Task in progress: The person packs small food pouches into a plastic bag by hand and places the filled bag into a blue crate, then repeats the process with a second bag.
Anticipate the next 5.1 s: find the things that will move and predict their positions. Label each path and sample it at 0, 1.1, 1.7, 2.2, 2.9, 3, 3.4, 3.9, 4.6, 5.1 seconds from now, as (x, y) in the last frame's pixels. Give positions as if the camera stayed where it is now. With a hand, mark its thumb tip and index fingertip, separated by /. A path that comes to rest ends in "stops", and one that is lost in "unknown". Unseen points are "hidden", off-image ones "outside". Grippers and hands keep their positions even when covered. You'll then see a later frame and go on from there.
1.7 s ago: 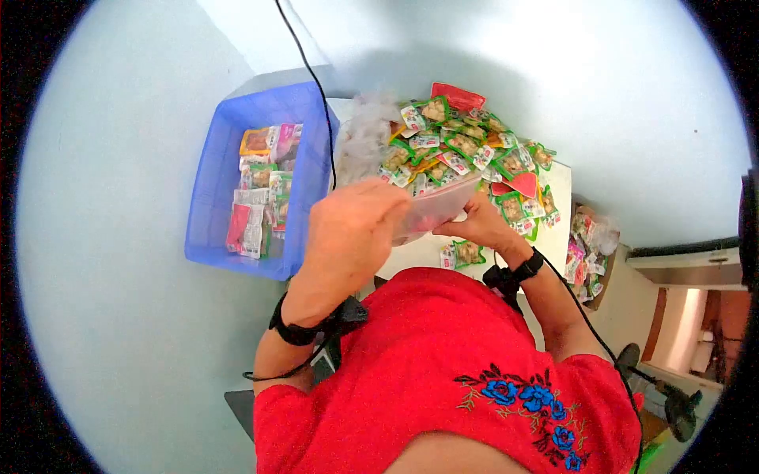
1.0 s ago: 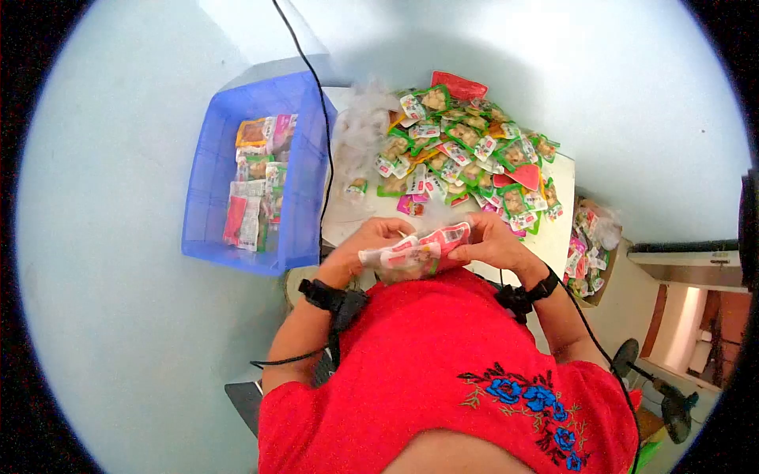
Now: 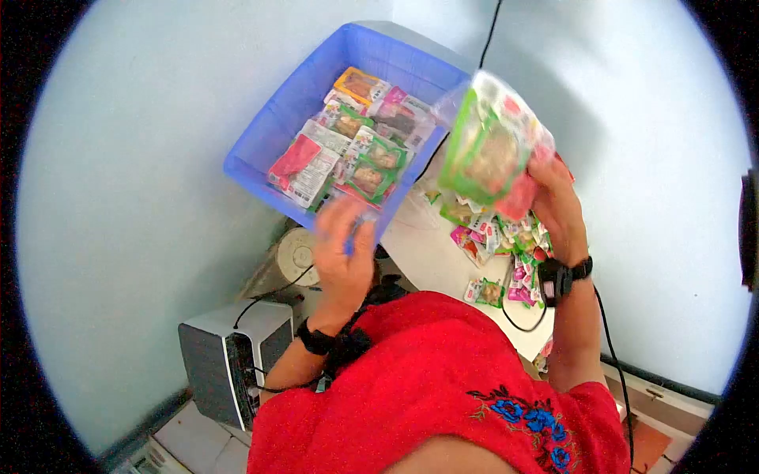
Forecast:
clear bag filled with red and green pouches: (496, 145) (331, 186) (350, 196) stops
clear plastic zip bag: hidden hidden hidden hidden (420, 204) (425, 215) (510, 238) (556, 292) (526, 300) (514, 279)
left hand: (365, 225)/(359, 203) (332, 217)/(351, 165) (343, 217)/(367, 183) (357, 222)/(372, 189) (421, 292)/(433, 265) (422, 308)/(435, 286) (462, 251)/(453, 239) (533, 250)/(531, 255) (497, 278)/(495, 283) (476, 272)/(473, 275)
right hand: (531, 161)/(518, 144) (339, 181)/(340, 185) (397, 110)/(386, 121) (597, 246)/(607, 238) (422, 216)/(426, 220) (437, 222)/(442, 225) (537, 258)/(541, 255) (587, 293)/(588, 287) (563, 279)/(558, 281) (556, 274)/(553, 281)

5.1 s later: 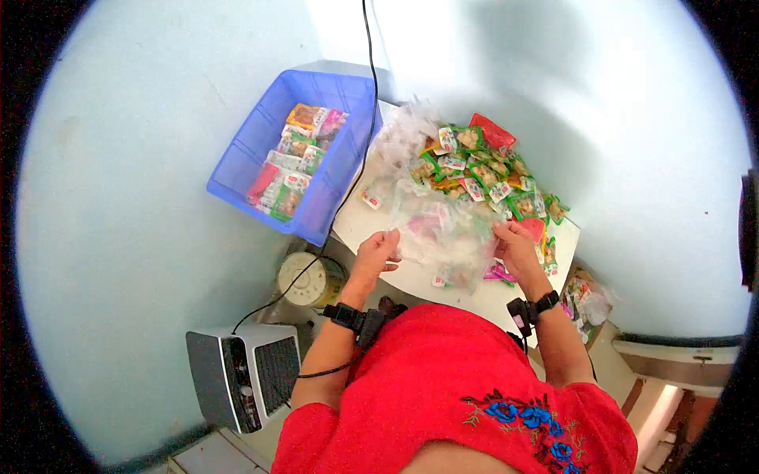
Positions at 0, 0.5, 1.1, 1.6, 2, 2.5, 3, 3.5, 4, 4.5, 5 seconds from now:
clear plastic zip bag: (444, 237) (403, 247) (397, 238) (395, 236) (398, 245) (406, 243) (406, 235) (409, 237) (403, 230) (406, 233) (413, 232)
green and white food pouch: (452, 278) (452, 278) (452, 278) (452, 278) (452, 278) (452, 278) (453, 273) (459, 277) (468, 252) (462, 249) (452, 256)
left hand: (393, 232)/(398, 239) (368, 248)/(352, 229) (412, 263)/(409, 260) (406, 258)/(402, 257) (395, 242)/(393, 237) (407, 270)/(409, 265) (410, 266)/(417, 253) (416, 268)/(420, 252) (417, 257)/(420, 244) (422, 262)/(425, 236) (432, 266)/(432, 234)
right hand: (497, 225)/(498, 234) (450, 238)/(453, 244) (418, 245)/(421, 249) (414, 250)/(415, 253) (431, 263)/(433, 266) (443, 268)/(442, 264) (463, 282)/(468, 266) (458, 279)/(465, 259) (458, 274)/(463, 261) (469, 249)/(464, 242) (452, 254)/(445, 247)

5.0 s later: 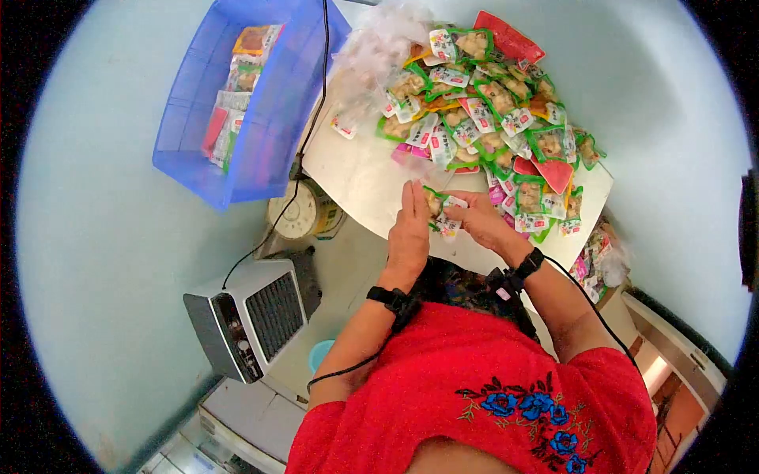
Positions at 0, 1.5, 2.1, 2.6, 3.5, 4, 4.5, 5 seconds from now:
clear plastic zip bag: (389, 180) (386, 190) (407, 194) (410, 201) (397, 204) (394, 191) (403, 194) (412, 200)
green and white food pouch: (442, 211) (380, 206) stops
green and white food pouch: (530, 204) (530, 204) (530, 204) (528, 200) (448, 212) (401, 180) (397, 179) (395, 176)
left hand: (416, 222)/(415, 184) (415, 227)/(426, 190) (412, 219)/(423, 192) (419, 232)/(439, 199) (424, 228)/(436, 188) (421, 229)/(439, 189) (419, 230)/(440, 192) (419, 232)/(436, 203)
right hand: (443, 209)/(435, 196) (403, 209)/(399, 212) (552, 188)/(556, 180) (532, 218)/(535, 194) (452, 216)/(440, 201) (417, 197)/(412, 189) (416, 210)/(417, 208) (551, 226)/(553, 219)

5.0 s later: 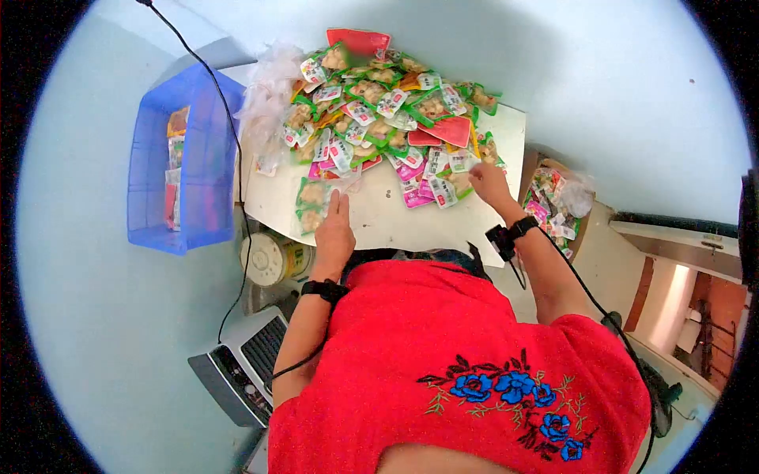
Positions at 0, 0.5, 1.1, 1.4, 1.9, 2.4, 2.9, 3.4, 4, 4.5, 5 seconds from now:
clear plastic zip bag: (323, 203) (325, 204) (324, 207) (316, 204) (309, 204) (314, 205) (320, 206) (325, 206) (320, 208) (312, 207) (306, 208)
light green pouch of pale strips: (453, 187) (446, 182) (438, 203) (389, 200) (320, 215) (312, 221) stops
pink and white food pouch: hidden hidden (431, 170) (431, 170) (431, 170) (431, 170) (431, 170) (433, 174) (447, 179) (430, 209) (346, 206)
right hand: (469, 178)/(471, 172) (458, 197)/(468, 183) (450, 201)/(453, 199) (408, 202)/(404, 195) (345, 207)/(340, 207) (338, 222)/(340, 216) (434, 187)/(453, 188) (435, 192)/(451, 197) (459, 189)/(461, 189) (445, 195)/(448, 193) (359, 189)/(349, 191)

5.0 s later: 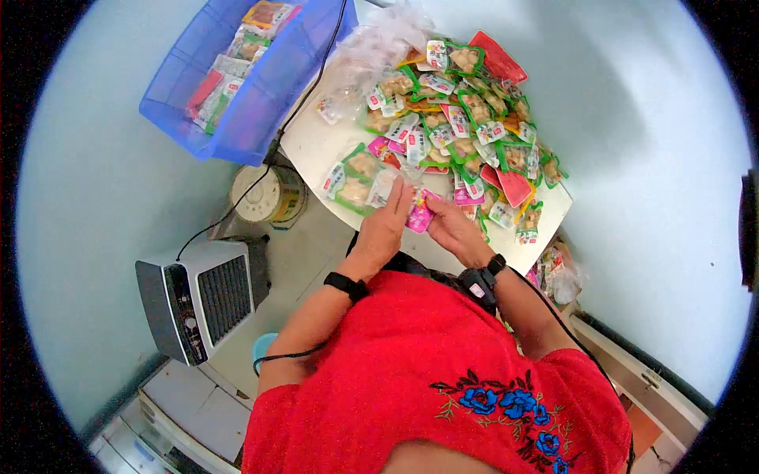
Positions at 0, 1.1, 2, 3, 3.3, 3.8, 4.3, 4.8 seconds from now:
clear plastic zip bag: (369, 184) (376, 185) (387, 191) (362, 187) (360, 185) (370, 189) (370, 189) (368, 173)
pink and white food pouch: (403, 201) (374, 169) hidden hidden hidden hidden hidden hidden
left hand: (392, 225)/(409, 187) (379, 240)/(393, 216) (341, 225)/(343, 222) (319, 168)/(324, 157) (320, 156)/(327, 150) (360, 175)/(366, 167) (362, 178)/(359, 178) (319, 137)/(321, 127)
right hand: (428, 194)/(416, 190) (431, 192)/(436, 185) (424, 196)/(417, 184) (416, 201)/(419, 200) (411, 204)/(414, 205) (404, 203)/(407, 203) (387, 191)/(393, 190) (398, 187)/(401, 184)

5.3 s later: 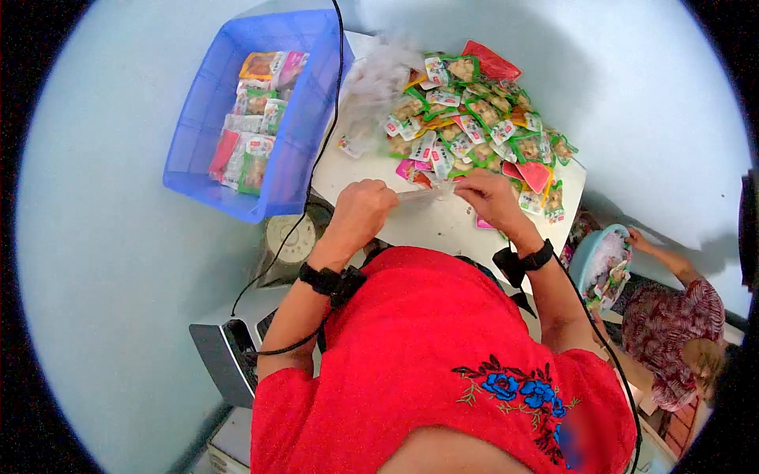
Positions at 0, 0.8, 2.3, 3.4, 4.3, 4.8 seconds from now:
clear plastic zip bag: (417, 199) (413, 200) (366, 195) (260, 69) (243, 71) (243, 71)
clear plastic zip bag: hidden hidden hidden (351, 104) (362, 117) (391, 125)
left hand: (386, 205)/(388, 205) (384, 205)/(391, 198) (344, 211)/(363, 194) (255, 72)/(262, 78) (362, 190)/(363, 171) (358, 156)/(368, 152)
right hand: (459, 194)/(459, 189) (429, 203)/(423, 179) (402, 163)/(398, 152) (474, 212)/(472, 208) (376, 110)/(385, 107) (448, 122)/(442, 121)

